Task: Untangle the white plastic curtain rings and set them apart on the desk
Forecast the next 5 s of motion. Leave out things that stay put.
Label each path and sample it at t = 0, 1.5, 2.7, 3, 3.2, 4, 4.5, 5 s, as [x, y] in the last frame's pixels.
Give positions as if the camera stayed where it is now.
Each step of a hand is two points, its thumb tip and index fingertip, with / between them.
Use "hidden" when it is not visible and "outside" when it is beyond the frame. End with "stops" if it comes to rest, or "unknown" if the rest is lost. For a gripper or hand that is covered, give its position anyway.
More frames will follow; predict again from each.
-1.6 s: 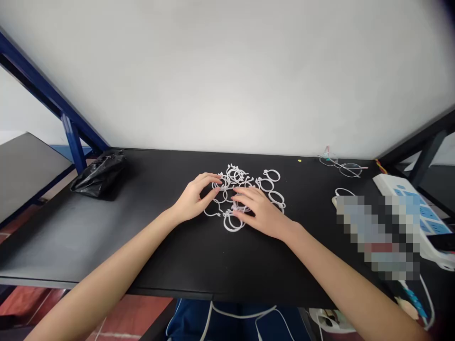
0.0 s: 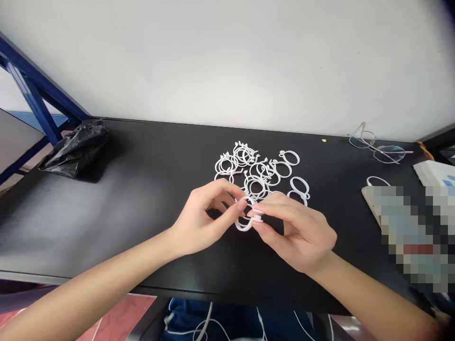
white plastic curtain ring: [245, 207] [237, 215] [237, 218] [241, 209] [242, 211] [241, 216] stops
left hand: [243, 205]/[245, 200] [256, 245]/[254, 203] [249, 238]/[254, 204] [249, 232]/[254, 189] [249, 232]/[252, 191] [249, 242]/[253, 197] [248, 244]/[252, 197] [249, 246]/[251, 197]
right hand: [256, 220]/[251, 211] [265, 222]/[258, 228] [263, 218]/[249, 221] [267, 213]/[258, 217] [265, 216]/[259, 215] [267, 218]/[264, 222] [265, 219]/[265, 227] [265, 220]/[264, 226]

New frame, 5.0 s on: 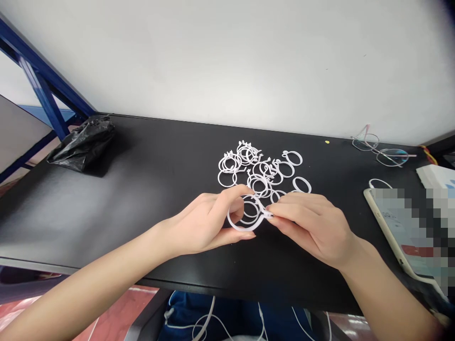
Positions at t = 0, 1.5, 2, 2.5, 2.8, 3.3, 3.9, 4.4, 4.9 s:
white plastic curtain ring: [245, 213] [244, 214] [245, 215] [244, 215] [244, 215] [244, 217] [244, 215] [220, 200] [185, 178]
left hand: [255, 240]/[257, 194] [255, 239]/[258, 200] [255, 242]/[258, 198] [256, 242]/[256, 200] [255, 239]/[254, 201] [255, 232]/[252, 207] [252, 226]/[252, 206] [231, 205]/[216, 195] [194, 178]/[180, 177]
right hand: [270, 216]/[268, 222] [273, 220]/[267, 228] [274, 220]/[267, 228] [272, 219]/[267, 225] [273, 217]/[269, 224] [268, 220]/[262, 222] [263, 222]/[262, 219] [251, 229]/[253, 225] [253, 222]/[257, 234]

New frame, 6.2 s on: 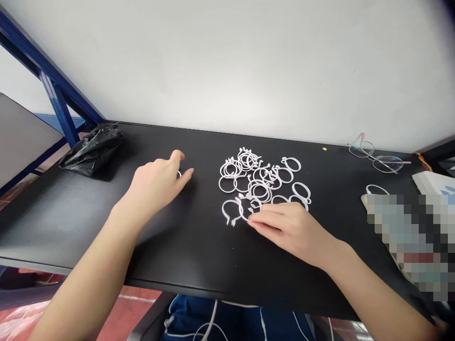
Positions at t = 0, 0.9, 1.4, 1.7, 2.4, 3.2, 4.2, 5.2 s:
white plastic curtain ring: [230, 210] [228, 208] [231, 194] [231, 192] [233, 191] [232, 194] [233, 207] [229, 203]
white plastic curtain ring: [250, 210] [249, 210] [249, 209] [251, 209] [252, 210] [249, 209] [253, 221] [251, 216]
left hand: [190, 170]/[182, 163] [228, 215]/[226, 223] [234, 205]/[223, 212] [233, 203]/[226, 210] [233, 202]/[233, 205] [234, 203]/[241, 201] [240, 219]/[242, 215] [236, 215]/[236, 215]
right hand: [256, 220]/[255, 230] [255, 221]/[253, 228] [253, 224]/[252, 227] [253, 221]/[254, 226] [254, 222]/[253, 228] [255, 220]/[252, 229] [259, 230]/[267, 247] [248, 230]/[242, 215]

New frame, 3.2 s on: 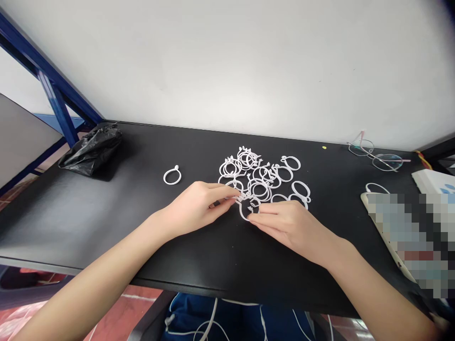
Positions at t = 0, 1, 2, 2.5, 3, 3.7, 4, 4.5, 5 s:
white plastic curtain ring: [232, 193] [233, 206] [229, 202] [230, 198] [235, 199] [240, 205] [240, 208] [235, 214] [233, 216]
white plastic curtain ring: [250, 208] [253, 220] [251, 215] [255, 211] [261, 215] [263, 214] [263, 211] [261, 216] [261, 217]
left hand: [234, 202]/[241, 200] [240, 218]/[242, 214] [237, 214]/[237, 214] [231, 207]/[236, 208] [237, 210]/[235, 210] [240, 215]/[242, 219] [242, 219]/[242, 214] [248, 227]/[248, 215] [247, 229]/[247, 219]
right hand: [255, 219]/[252, 228] [259, 229]/[268, 245] [248, 229]/[242, 214] [249, 222]/[247, 212] [251, 212]/[244, 204] [252, 215]/[247, 207] [251, 213]/[244, 208] [250, 220]/[247, 212] [251, 221]/[246, 216]

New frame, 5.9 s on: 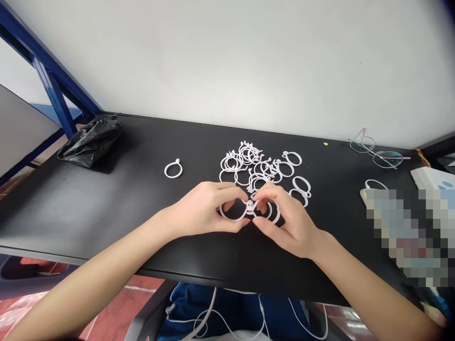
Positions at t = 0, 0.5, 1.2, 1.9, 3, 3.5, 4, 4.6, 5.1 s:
white plastic curtain ring: [232, 207] [234, 186] [231, 200] [243, 192] [245, 199] [231, 186] [225, 177] stops
white plastic curtain ring: [264, 211] [255, 210] [253, 228] [246, 224] [246, 233] [247, 227] [248, 223] [247, 214] [243, 211]
left hand: [244, 220]/[245, 208] [246, 197]/[243, 194] [238, 213]/[233, 216] [247, 194]/[228, 210] [251, 197]/[236, 218] [237, 184]/[213, 196] [251, 201]/[237, 214] [255, 232]/[248, 218] [258, 236]/[244, 207]
right hand: [253, 216]/[253, 203] [260, 203]/[256, 204] [251, 217]/[253, 222] [251, 214]/[248, 212] [249, 216]/[256, 226] [247, 217]/[249, 205] [252, 211]/[259, 219] [252, 217]/[252, 205] [253, 212]/[247, 212]

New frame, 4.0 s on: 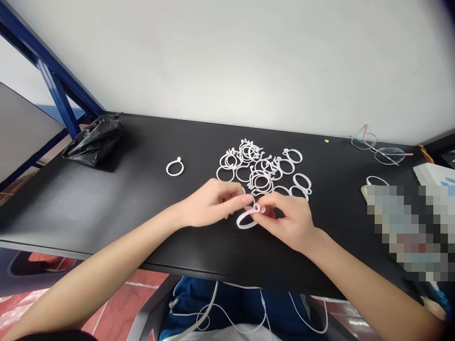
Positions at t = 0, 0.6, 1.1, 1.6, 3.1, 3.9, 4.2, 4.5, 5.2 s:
white plastic curtain ring: [248, 219] [247, 210] [243, 207] [238, 199] [236, 205] [236, 205] [237, 205] [230, 205] [177, 141]
left hand: [251, 198]/[238, 211] [255, 227]/[248, 215] [258, 231]/[244, 203] [257, 220]/[247, 191] [249, 218]/[242, 202] [249, 220]/[243, 205] [248, 219]/[243, 206] [243, 211]/[236, 202] [179, 137]/[184, 148]
right hand: [252, 208]/[260, 215] [253, 213]/[252, 201] [254, 208]/[247, 208] [260, 205]/[252, 202] [258, 212]/[254, 221] [257, 215]/[258, 225] [258, 215]/[258, 225] [269, 212]/[261, 224] [303, 186]/[288, 195]

